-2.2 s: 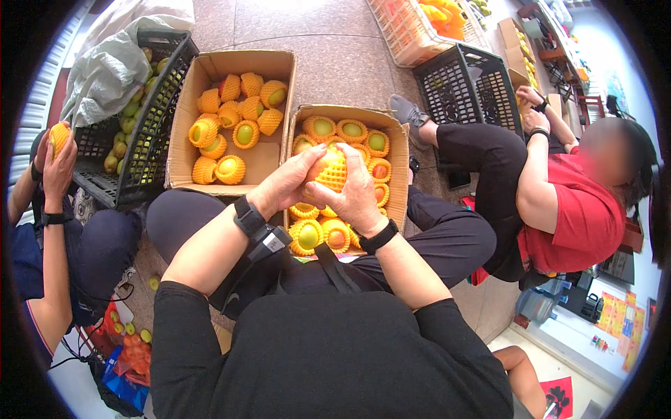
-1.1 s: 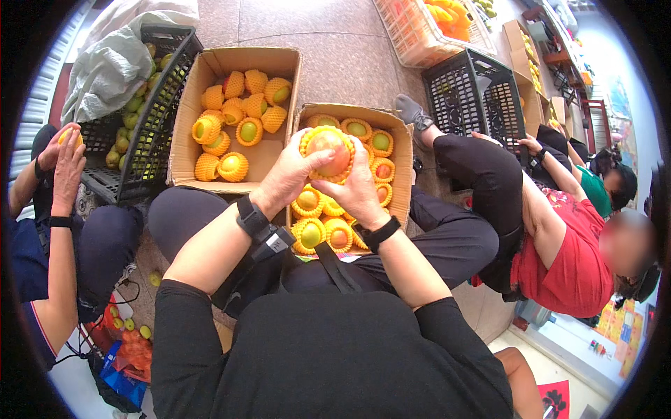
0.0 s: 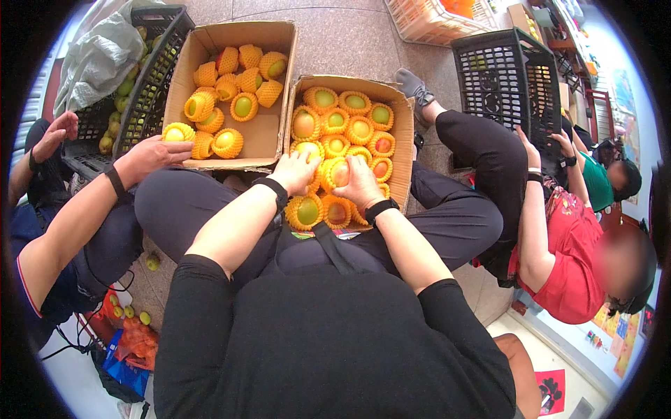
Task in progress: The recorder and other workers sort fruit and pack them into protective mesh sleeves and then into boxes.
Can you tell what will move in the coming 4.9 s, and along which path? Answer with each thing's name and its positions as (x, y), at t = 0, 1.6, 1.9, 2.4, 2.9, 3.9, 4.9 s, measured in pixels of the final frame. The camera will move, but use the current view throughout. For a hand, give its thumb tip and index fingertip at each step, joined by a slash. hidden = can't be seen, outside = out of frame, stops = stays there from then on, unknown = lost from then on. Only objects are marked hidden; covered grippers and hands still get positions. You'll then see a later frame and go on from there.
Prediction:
red-blushed mango in orange foam net: (338, 174) (306, 176) stops
yellow-green mango in orange foam net: hidden (307, 117) (323, 132) (319, 130) (323, 128) (343, 139) (330, 151)
left hand: (306, 187)/(319, 157) (315, 133)/(293, 93) (324, 137)/(317, 110) (320, 125)/(327, 112) (320, 115)/(328, 110) (332, 142)/(331, 119) (330, 141)/(339, 127)
right hand: (336, 190)/(347, 159) (310, 165)/(325, 133) (333, 132)/(339, 109) (347, 143)/(348, 137) (360, 136)/(350, 126) (363, 135)/(361, 125) (364, 135)/(358, 133)

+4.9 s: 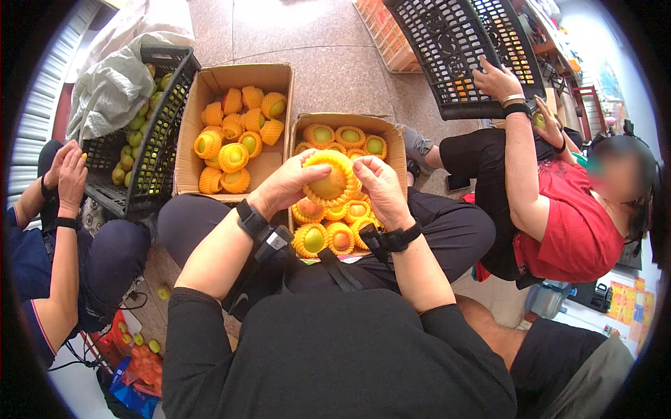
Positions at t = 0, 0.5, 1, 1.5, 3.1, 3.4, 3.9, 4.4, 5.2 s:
yellow-green mango in orange foam net: (329, 179) (337, 162) (332, 175) (335, 174) (339, 181) (345, 179) (348, 166) (333, 166) (341, 171)
left hand: (329, 170)/(337, 159) (329, 168)/(336, 150) (329, 176)/(334, 151) (338, 194)/(336, 157) (335, 174)/(345, 160) (336, 174)/(344, 164) (333, 165)/(336, 161) (319, 146)/(332, 143) (330, 165)/(340, 155)
right hand: (358, 163)/(353, 162) (368, 157)/(367, 151) (361, 166)/(359, 162) (346, 176)/(349, 164) (361, 161)/(359, 151) (362, 160)/(360, 152) (329, 186)/(360, 140) (326, 199)/(353, 141) (357, 161)/(346, 152)

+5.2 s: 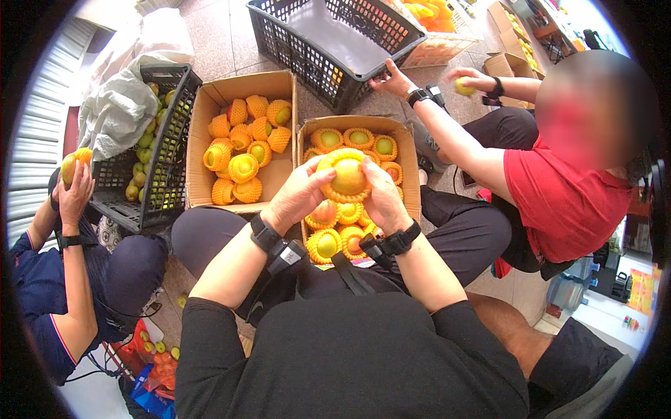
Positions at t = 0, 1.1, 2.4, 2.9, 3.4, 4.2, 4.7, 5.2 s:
yellow-green mango in orange foam net: (346, 176) (336, 170) (357, 209) (352, 212) (351, 210) (356, 213) stops
left hand: (334, 170)/(344, 159) (329, 169)/(330, 146) (337, 199)/(331, 180) (327, 212)/(325, 196) (324, 213)/(324, 194) (308, 200)/(303, 188) (315, 197)/(309, 188) (313, 197)/(307, 188)
right hand: (362, 164)/(351, 156) (359, 163)/(363, 158) (358, 223)/(360, 190) (347, 224)/(359, 198) (338, 225)/(349, 197) (334, 216)/(345, 203) (331, 201)/(345, 190) (331, 184)/(336, 175)

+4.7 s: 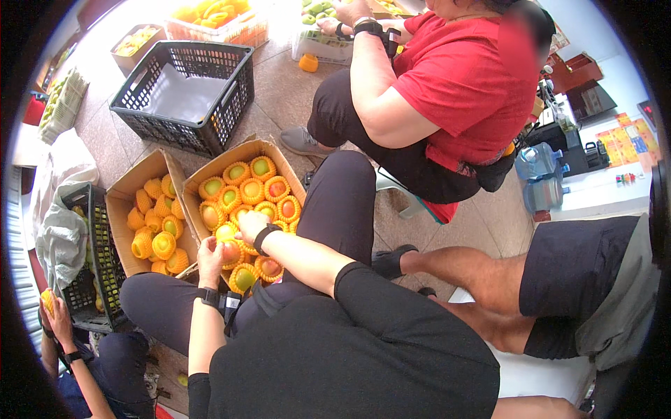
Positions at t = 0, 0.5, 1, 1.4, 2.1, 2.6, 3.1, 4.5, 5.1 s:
left hand: (220, 244)/(213, 238) (219, 244)/(213, 239) (224, 237)/(220, 236) (228, 238)/(220, 235) (226, 239)/(218, 235) (224, 241)/(215, 237) (226, 240)/(217, 235) (221, 244)/(214, 240) (226, 251)/(228, 244)
right hand: (235, 239)/(244, 224) (218, 227)/(221, 217) (357, 381)/(345, 378) unknown

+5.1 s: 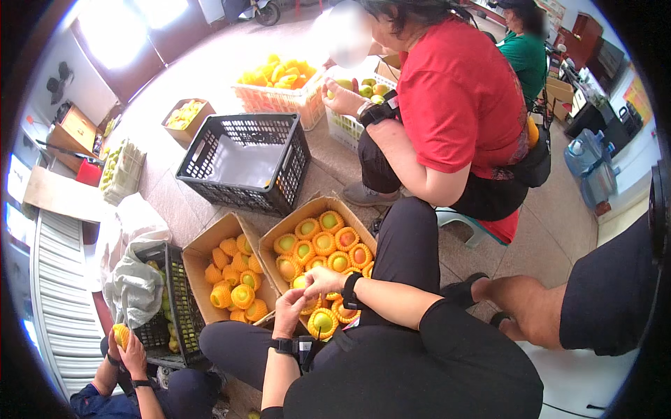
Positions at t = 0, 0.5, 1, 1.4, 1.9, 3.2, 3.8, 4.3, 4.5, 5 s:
green-orange mango in orange foam net: (122, 336) (122, 336) (122, 336) (122, 336) (122, 336) (122, 336) (122, 336) (222, 312) (226, 312) (220, 300)
left hand: (305, 297)/(306, 291) (308, 302)/(307, 298) (308, 304)/(305, 303) (309, 309)/(308, 307) (310, 302)/(311, 299) (284, 293)/(284, 290) (248, 298)/(248, 298) (228, 310)/(217, 317) (237, 314)/(230, 323) (245, 307)/(228, 308)
right hand: (307, 295)/(309, 292) (307, 299)/(308, 302) (309, 303)/(310, 303) (312, 309)/(313, 309) (313, 297)/(315, 300) (310, 276)/(310, 274) (316, 260)/(319, 264) stops

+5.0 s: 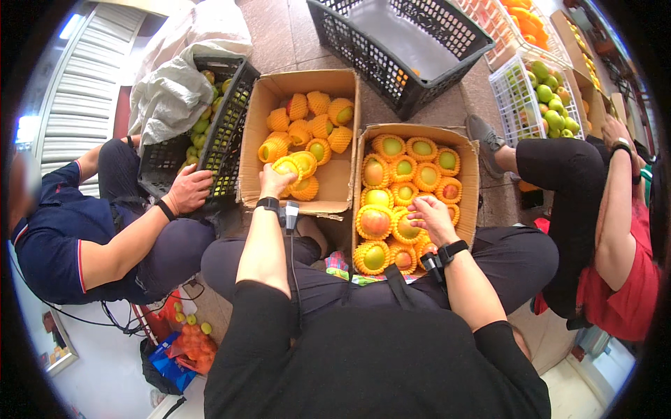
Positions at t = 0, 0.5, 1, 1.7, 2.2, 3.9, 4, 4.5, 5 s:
green-orange mango in orange foam net: (286, 172) (404, 217) (418, 223) (419, 218) (434, 262) (487, 366) (477, 363) (431, 328) (421, 238)
left hand: (294, 177)/(273, 165) (369, 222)/(356, 194) (385, 194)/(393, 188) (393, 198)/(395, 180) (396, 207)/(390, 182) (362, 188)/(376, 180) (363, 188)/(378, 180) (383, 206)/(380, 188) (373, 187)/(387, 178)
right hand: (417, 198)/(413, 201) (374, 213)/(381, 196) (385, 224)/(407, 188) (413, 199)/(417, 181) (409, 203)/(406, 185) (390, 194)/(410, 156) (391, 202)/(412, 170) (378, 224)/(403, 185) (403, 203)/(413, 176)

